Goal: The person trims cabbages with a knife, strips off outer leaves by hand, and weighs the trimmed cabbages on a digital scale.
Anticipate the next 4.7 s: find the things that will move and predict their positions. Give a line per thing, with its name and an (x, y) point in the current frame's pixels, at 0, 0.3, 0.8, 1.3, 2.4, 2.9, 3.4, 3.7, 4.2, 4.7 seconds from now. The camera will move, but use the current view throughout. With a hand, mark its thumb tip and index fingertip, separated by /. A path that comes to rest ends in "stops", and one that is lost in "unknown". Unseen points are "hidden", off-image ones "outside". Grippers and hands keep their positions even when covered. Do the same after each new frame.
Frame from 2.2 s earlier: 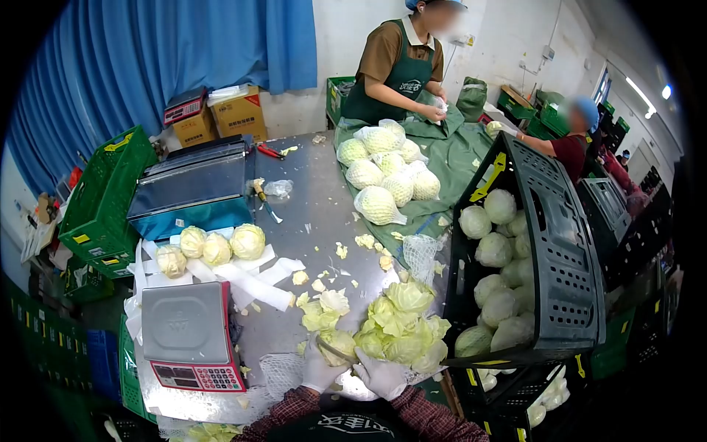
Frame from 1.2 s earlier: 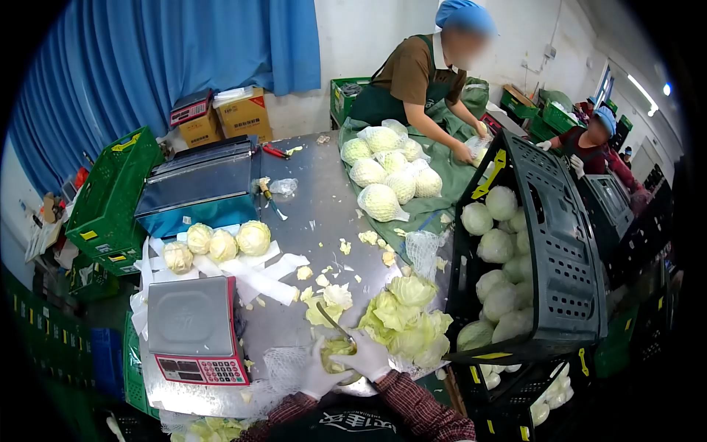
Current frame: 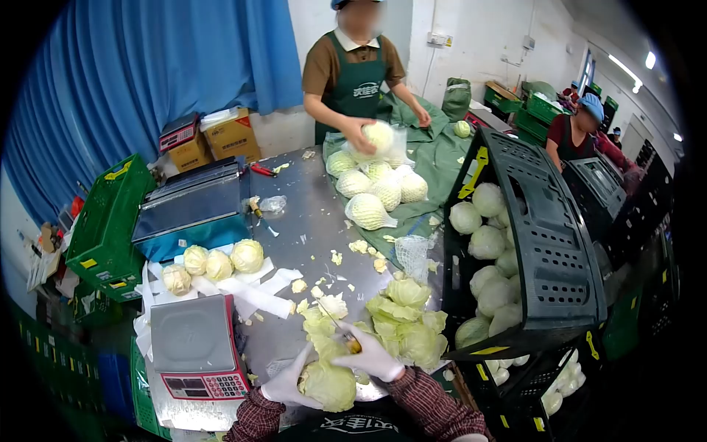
curved knife with yellow-brown handle: (342, 330) (420, 308) (324, 341) (347, 342) (347, 334) (360, 331) (344, 357) (342, 360) (337, 333) (382, 304)
pale green cabbage: (328, 383) (299, 355) (306, 354) (297, 350) (300, 346) (323, 351) (334, 352) (336, 351) (333, 354) (275, 352)
left hand: (325, 403)/(313, 343) (284, 360)/(294, 340) (296, 370)/(289, 329) (269, 351)/(294, 332) (282, 360)/(295, 327) (337, 368)/(304, 330) (346, 369)/(317, 338) (348, 368)/(319, 338) (344, 370)/(314, 343) (242, 345)/(276, 328)
right hand: (334, 352)/(335, 331) (384, 330)/(393, 315) (322, 360)/(331, 346) (335, 359)/(348, 329) (344, 351)/(334, 340) (363, 357)/(365, 340) (358, 375)/(361, 357) (354, 375)/(359, 357) (337, 355)/(357, 323) (378, 321)/(384, 310)

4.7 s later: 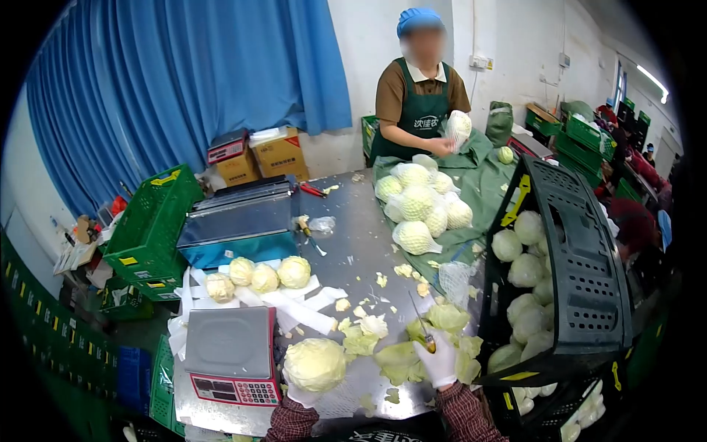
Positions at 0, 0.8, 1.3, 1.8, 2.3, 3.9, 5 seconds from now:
curved knife with yellow-brown handle: (423, 326) (407, 351) (394, 355) (391, 365) (393, 355) hidden (401, 372)
pale green cabbage: (315, 365) (324, 354) (221, 346) (222, 350) (223, 334) (240, 294) (240, 294)
left hand: (283, 355)/(318, 343) (343, 378)/(304, 334) (243, 351)/(193, 346) (254, 369)/(203, 360) (239, 345)/(207, 322) (517, 339)/(537, 320) (392, 399)/(365, 362)
right hand: (418, 342)/(424, 332) (393, 369)/(402, 340) (388, 372)/(388, 359) (378, 377)/(381, 361) (391, 375)/(390, 361) (460, 392)/(462, 382) (407, 389)/(417, 389)

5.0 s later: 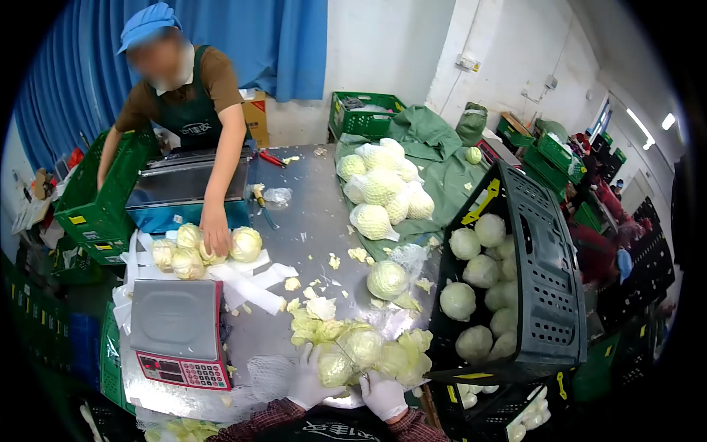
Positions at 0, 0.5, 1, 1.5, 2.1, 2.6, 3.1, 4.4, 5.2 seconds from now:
curved knife with yellow-brown handle: (353, 362) (393, 371) (392, 325) (402, 355) (408, 292) (384, 324) (363, 336) (307, 370) (304, 373)
pale green cabbage: (333, 366) (334, 365) (351, 370) (367, 351) (302, 330) (307, 347) (305, 351) (298, 365) (298, 369)
white foam net sleeve: hidden hidden hidden (369, 352) (306, 330) (343, 337) (338, 354) (395, 331) (395, 331)
clear plastic bag: (353, 351) (353, 356) (375, 359) (390, 332) (359, 320) (338, 291) stops
left hand: (344, 390)/(317, 349) (346, 389)/(320, 350) (353, 387)/(365, 352) (320, 344)/(324, 315) (290, 338)/(295, 319) (291, 357)/(308, 325) (293, 365)/(293, 334) (310, 381)/(284, 353) (307, 387)/(279, 355)
right hand: (360, 380)/(369, 380) (379, 393)/(395, 379) (395, 340)/(400, 333) (391, 358)/(397, 358) (393, 307)/(401, 295) (364, 335)/(359, 330) (354, 359)/(343, 354) (318, 382)/(324, 377) (319, 389)/(320, 370)

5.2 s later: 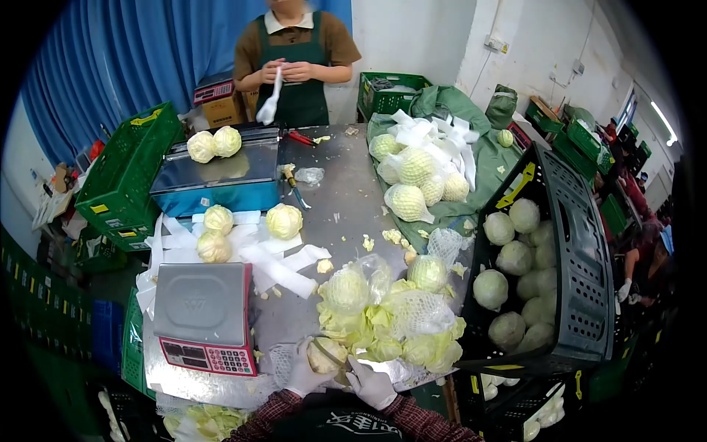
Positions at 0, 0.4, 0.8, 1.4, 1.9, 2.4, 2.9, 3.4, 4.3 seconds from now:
curved knife with yellow-brown handle: (334, 359) (351, 333) (323, 357) (335, 344) (343, 360) (407, 323) (389, 323) (363, 307) (370, 314)
pale green cabbage: (326, 355) (323, 359) (315, 361) (321, 352) (341, 354) (343, 357) (324, 365) (307, 345) (332, 331)
left hand: (336, 374)/(308, 340) (332, 380)/(308, 344) (330, 376)/(301, 347) (317, 373)/(323, 372) (350, 371)/(324, 333) (351, 375)/(323, 339) (326, 392)/(320, 341) (271, 343)/(327, 327) (342, 360)/(308, 297)
right hand: (348, 376)/(351, 357) (347, 351)/(361, 326) (332, 368)/(340, 357) (326, 364)/(335, 338) (357, 374)/(360, 356) (386, 343)/(398, 324) (381, 334)/(387, 334) (344, 335)/(343, 315) (360, 344)/(354, 340)

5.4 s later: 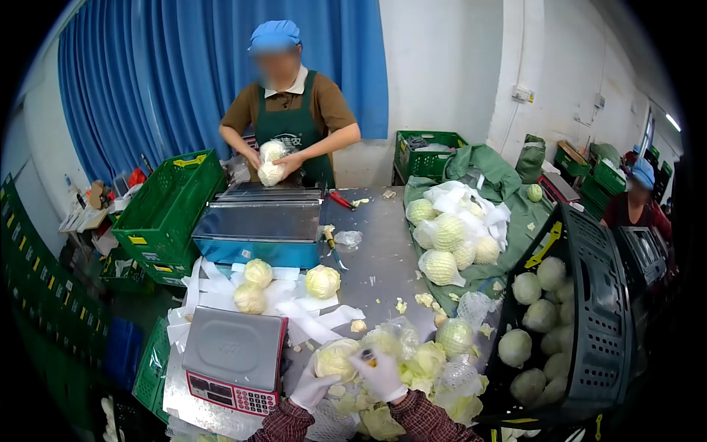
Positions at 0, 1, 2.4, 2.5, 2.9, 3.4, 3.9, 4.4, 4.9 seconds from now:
curved knife with yellow-brown handle: (368, 351) (412, 324) (452, 361) (415, 385) (411, 378) (438, 366) (458, 397) (410, 390) (369, 403)
pale green cabbage: (337, 360) (294, 289) stops
pale green cabbage: (380, 343) (379, 343) (369, 392) (368, 385) (379, 389) (394, 389) (397, 404) (370, 397) (367, 400)
white foam net sleeve: hidden (379, 343) (367, 386) (366, 380) (379, 389) (394, 388) (398, 391) (409, 381) (390, 386)
left hand: (340, 379)/(330, 346) (376, 353)/(365, 327) (354, 409)/(366, 377) (360, 397)/(364, 374) (361, 391)/(363, 382) (378, 391)/(370, 375) (361, 371)/(376, 355) (381, 417)/(367, 383) (379, 420)/(361, 386)
right hand: (355, 359)/(362, 352) (398, 346)/(418, 333) (427, 376)/(436, 363) (402, 398)/(413, 379) (406, 386)/(409, 384) (419, 386)/(420, 389) (460, 374)/(458, 380) (413, 407)/(421, 398) (388, 427)/(393, 421)

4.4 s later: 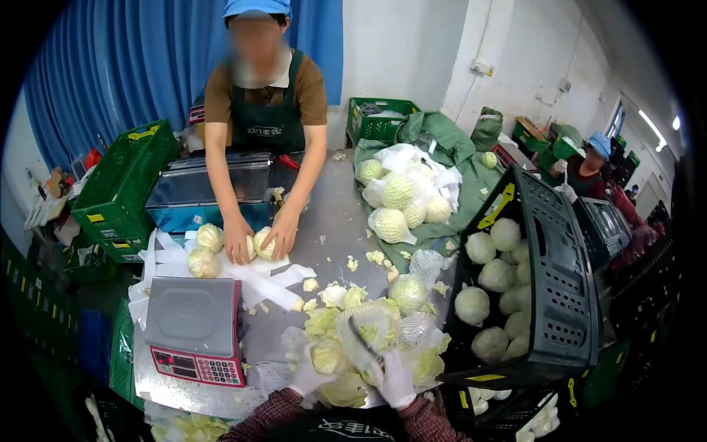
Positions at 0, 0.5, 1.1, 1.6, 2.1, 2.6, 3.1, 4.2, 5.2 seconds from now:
curved knife with yellow-brown handle: (367, 346) (328, 363) (385, 315) (373, 324) (347, 359) (350, 357) hidden (387, 312) (354, 359)
pale green cabbage: (328, 357) (326, 360) (328, 359) (351, 349) (342, 353) (346, 350) (351, 358) (300, 353) (335, 358)
white foam net sleeve: (365, 337) (347, 344) (372, 286) (382, 278) stops
left hand: (342, 377)/(323, 342) (341, 381)/(318, 346) (336, 378)/(313, 340) (344, 380)/(319, 333) (348, 373)/(323, 334) (349, 371)/(328, 336) (350, 372)/(332, 341) (273, 361)/(313, 325) (340, 376)/(321, 338)
right hand: (372, 364)/(379, 355) (350, 387)/(354, 381) (380, 321)/(389, 310) (371, 345)/(365, 332) (356, 374)/(363, 354) (357, 370)/(371, 349) (387, 330)/(408, 312) (370, 328)/(377, 324) (361, 376)/(367, 360)

